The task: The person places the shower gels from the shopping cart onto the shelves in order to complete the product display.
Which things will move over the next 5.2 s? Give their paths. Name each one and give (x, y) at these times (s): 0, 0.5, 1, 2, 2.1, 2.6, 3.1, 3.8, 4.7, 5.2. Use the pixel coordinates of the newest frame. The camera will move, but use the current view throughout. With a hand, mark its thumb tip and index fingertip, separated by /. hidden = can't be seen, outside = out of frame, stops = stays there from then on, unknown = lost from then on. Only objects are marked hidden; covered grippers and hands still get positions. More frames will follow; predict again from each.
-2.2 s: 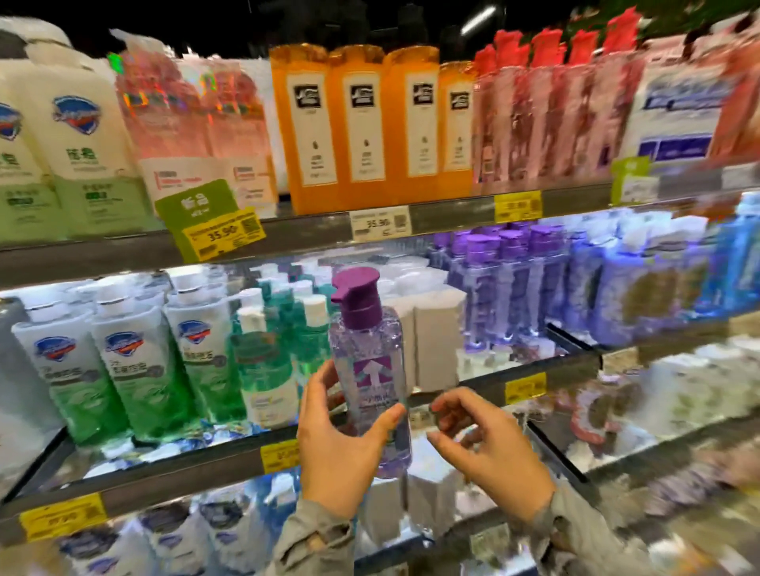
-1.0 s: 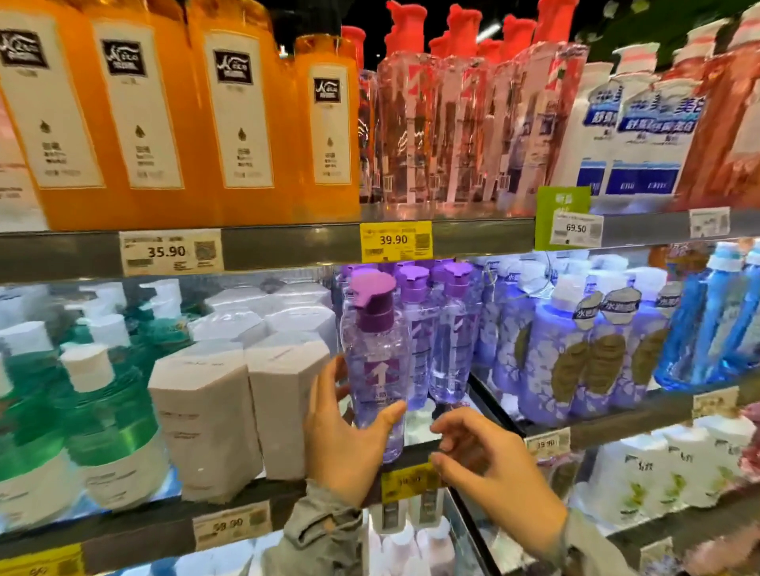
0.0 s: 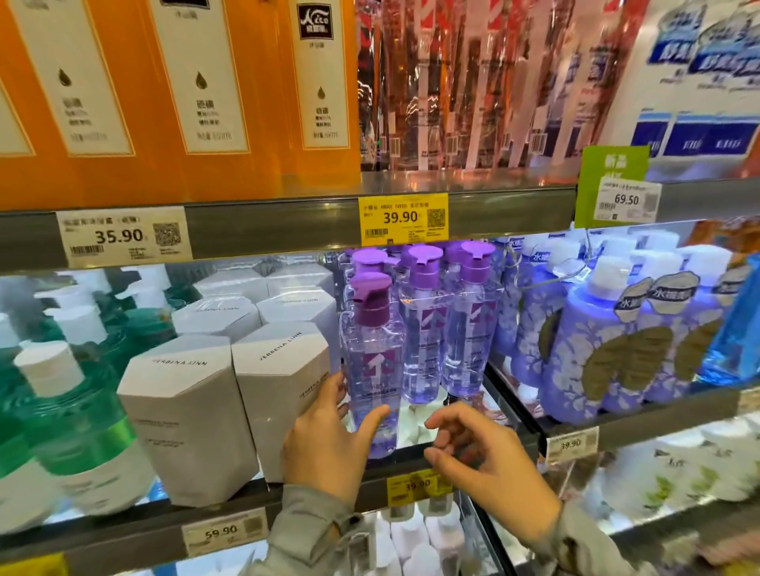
purple pump bottle of shower gel: (373, 366) (352, 387) stops
left hand: (396, 409)/(356, 369) (354, 437)/(336, 415) outside unknown
right hand: (424, 455)/(424, 436) (389, 469)/(391, 455) outside unknown

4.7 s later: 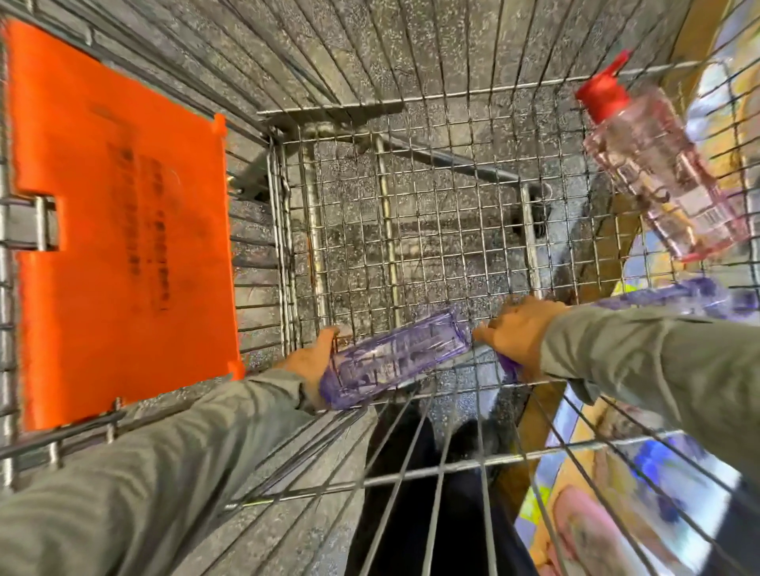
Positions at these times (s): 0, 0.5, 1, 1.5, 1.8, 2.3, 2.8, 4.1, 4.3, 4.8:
purple pump bottle of shower gel: (394, 360) (400, 354) (440, 342) (477, 292) (503, 290) hidden hidden hidden hidden hidden
purple pump bottle of shower gel: (629, 315) (529, 343) (620, 320) (618, 271) (642, 290) hidden hidden hidden hidden hidden
left hand: (341, 365)/(332, 337) (341, 401)/(334, 336) (432, 364)/(406, 317) (524, 251)/(496, 222) (562, 253)/(533, 208) unknown
right hand: (493, 346)/(484, 337) (504, 347)/(492, 318) (577, 299)/(543, 264) (600, 222)/(604, 174) (640, 237)/(631, 193) unknown

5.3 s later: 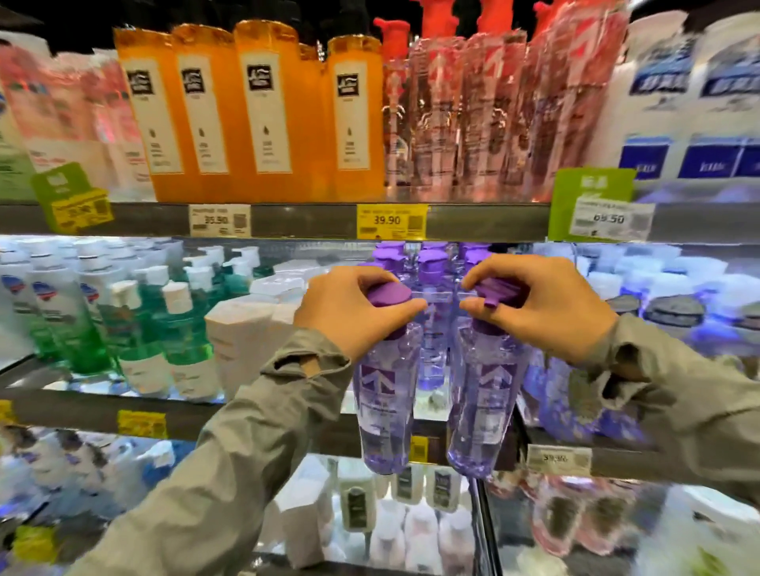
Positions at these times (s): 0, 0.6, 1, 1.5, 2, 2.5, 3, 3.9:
purple pump bottle of shower gel: (387, 380) (430, 328) (431, 343) (427, 340) (422, 338) (432, 338) (429, 337) (430, 344)
purple pump bottle of shower gel: (487, 382) (506, 329) (500, 347) (493, 341) (493, 346) (492, 345) (497, 343) (485, 348)
left hand: (426, 301)/(401, 287) (477, 257)/(448, 251) (470, 276)/(437, 272) (447, 275)/(422, 258) (460, 388)/(395, 326) (465, 382)/(405, 336) (462, 375)/(407, 333) (440, 365)/(402, 331)
right hand: (460, 305)/(464, 292) (488, 275)/(490, 261) (484, 288)/(485, 273) (485, 284)/(475, 266) (485, 286)/(476, 269) (486, 283)/(475, 269) (478, 354)/(524, 289) (466, 361)/(492, 315)

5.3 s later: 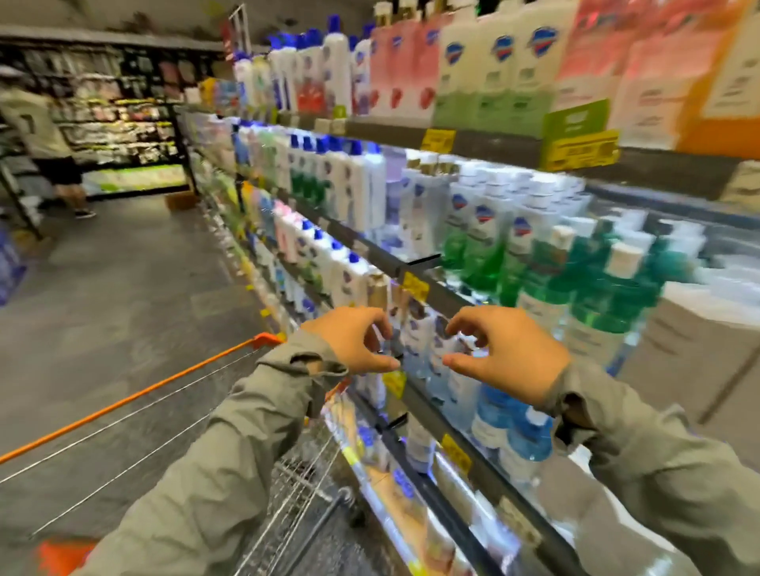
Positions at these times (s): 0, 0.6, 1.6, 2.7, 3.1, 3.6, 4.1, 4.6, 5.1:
pink shower gel bottle with red pump: hidden (274, 426) (274, 426) (264, 428) (260, 427) (263, 414) (250, 396) (242, 369) (233, 319)
left hand: (399, 366)/(390, 340) (209, 381)/(203, 366) (227, 403)/(217, 402) (240, 455)/(233, 455) (236, 456)/(228, 457) (238, 436)/(231, 437) (238, 420)/(231, 419) (213, 390)/(207, 384) (205, 351)/(201, 336)
right hand: (437, 358)/(445, 334) (254, 366)/(264, 350) (240, 396)/(238, 386) (248, 436)/(256, 433) (244, 436)/(248, 428) (248, 418)/(251, 413) (242, 398)/(244, 389) (228, 364)/(232, 355) (217, 291)/(221, 283)

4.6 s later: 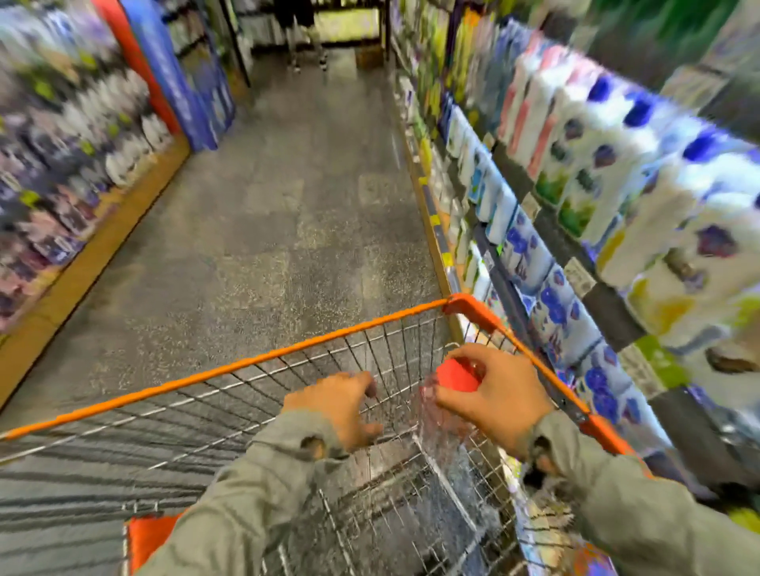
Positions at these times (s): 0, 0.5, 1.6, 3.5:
pink shower gel bottle with red pump: (449, 407) (649, 538) hidden hidden
left hand: (386, 425)/(375, 393) (427, 521)/(416, 412) unknown
right hand: (427, 393)/(436, 367) (639, 371)/(726, 337) unknown

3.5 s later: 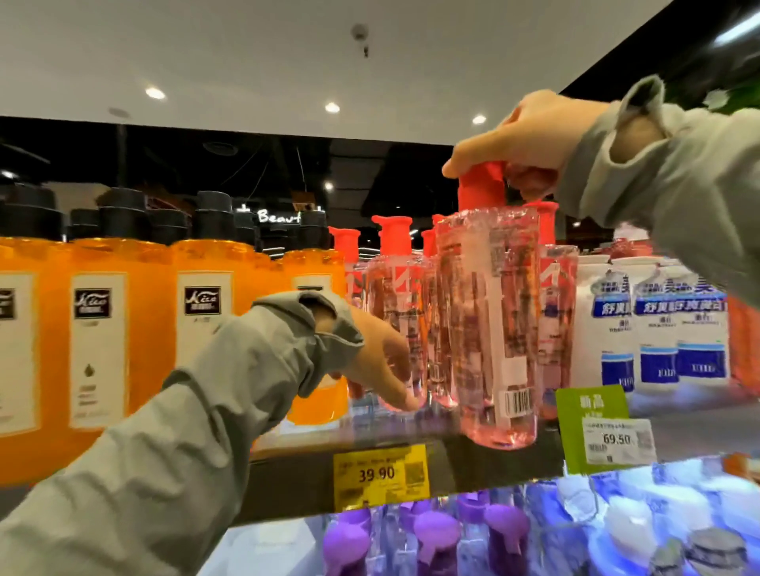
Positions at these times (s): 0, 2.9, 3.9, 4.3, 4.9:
pink shower gel bottle with red pump: (490, 309) (470, 316) (476, 319) stops
pink shower gel bottle with red pump: (397, 315) (397, 315) (404, 315) (417, 317) (428, 319)
left hand: (425, 408)/(407, 382) (424, 423)/(403, 400) (438, 323)/(387, 248) (451, 322)/(401, 244) (471, 330)/(407, 231)
right hand: (440, 173)/(487, 172) (442, 235)/(460, 226) (448, 229)/(457, 222) (449, 227)/(456, 220) (459, 209)/(455, 216)

